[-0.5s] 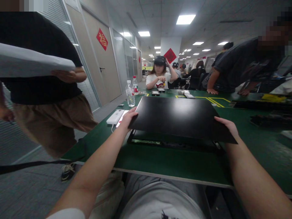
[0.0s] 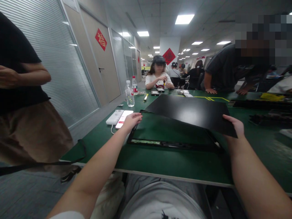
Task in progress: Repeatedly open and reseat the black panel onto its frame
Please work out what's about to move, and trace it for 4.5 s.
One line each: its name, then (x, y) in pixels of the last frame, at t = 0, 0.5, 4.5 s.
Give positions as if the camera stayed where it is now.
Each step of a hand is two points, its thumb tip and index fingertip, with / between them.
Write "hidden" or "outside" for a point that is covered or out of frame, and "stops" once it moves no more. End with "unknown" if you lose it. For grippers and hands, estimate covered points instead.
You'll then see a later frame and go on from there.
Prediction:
flat black panel: (202, 115) (227, 114) (196, 111)
left hand: (143, 117)/(141, 115) (145, 122)/(144, 119) (144, 123)/(146, 121)

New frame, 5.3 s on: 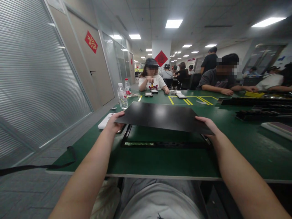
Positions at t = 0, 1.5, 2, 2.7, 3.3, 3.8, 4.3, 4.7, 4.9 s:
flat black panel: (163, 117) (162, 122) (162, 123) (163, 126) stops
left hand: (125, 115)/(129, 110) (134, 122)/(133, 118) (136, 123)/(134, 119) (137, 127)/(135, 124) (135, 126)/(133, 126) (133, 124)/(134, 124) (133, 127)/(133, 127) stops
right hand: (195, 119)/(190, 118) (197, 120)/(197, 120) (197, 121)/(196, 121) (197, 122)/(195, 122) (197, 122)/(195, 123) (196, 123)/(196, 124) stops

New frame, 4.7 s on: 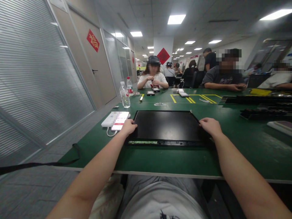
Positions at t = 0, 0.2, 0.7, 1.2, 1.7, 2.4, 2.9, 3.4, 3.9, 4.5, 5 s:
left hand: (136, 126)/(136, 126) (136, 125)/(136, 126) (136, 126)/(136, 127) (136, 127)/(136, 127) (136, 127)/(136, 128) (136, 126)/(136, 127) (143, 130)/(143, 123) (145, 141)/(148, 138) (144, 140)/(147, 141) (135, 126)/(136, 124) (132, 128)/(136, 125)

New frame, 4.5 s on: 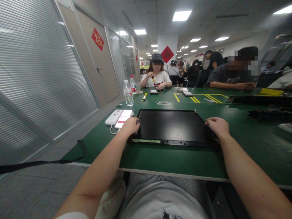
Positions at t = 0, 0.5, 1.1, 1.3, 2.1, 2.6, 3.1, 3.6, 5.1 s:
left hand: (139, 124)/(140, 122) (136, 126)/(140, 123) (137, 124)/(138, 126) (137, 122)/(139, 124) (141, 120)/(140, 114) (146, 121)/(145, 119) (146, 122)/(144, 121) (146, 120)/(143, 119) (142, 113)/(142, 114)
right hand: (208, 122)/(206, 122) (208, 128)/(205, 124) (212, 129)/(209, 124) (211, 129)/(209, 124) (210, 129)/(208, 125) (210, 129)/(208, 124) stops

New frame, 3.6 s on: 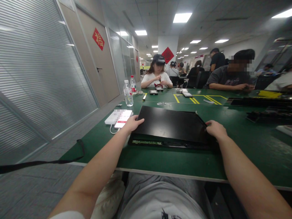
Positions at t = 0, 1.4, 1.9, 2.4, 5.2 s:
flat black panel: (171, 124) hidden (224, 112) (232, 118) (217, 114)
left hand: (146, 120)/(143, 119) (142, 113)/(142, 114) (146, 129)/(148, 125) stops

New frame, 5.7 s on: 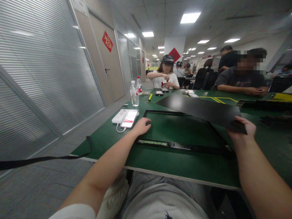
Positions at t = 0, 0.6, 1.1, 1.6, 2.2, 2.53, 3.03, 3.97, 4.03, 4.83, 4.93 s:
flat black panel: (201, 109) (186, 114) (174, 115) (174, 118) (176, 119) (178, 121) (178, 123) stops
left hand: (150, 125)/(152, 122) (141, 109)/(144, 108) (140, 110)/(142, 106) (142, 114)/(146, 108) (149, 115)/(146, 111) (151, 118)/(148, 114) (153, 121)/(149, 117) unknown
right hand: (233, 118)/(236, 115) (222, 119)/(219, 114) (211, 124)/(206, 122) (216, 123)/(214, 120) (218, 122)/(216, 120) (220, 122)/(219, 122) (220, 123)/(219, 123) (218, 126)/(216, 125) (217, 126)/(216, 125) (218, 128)/(216, 127) (219, 128)/(216, 127)

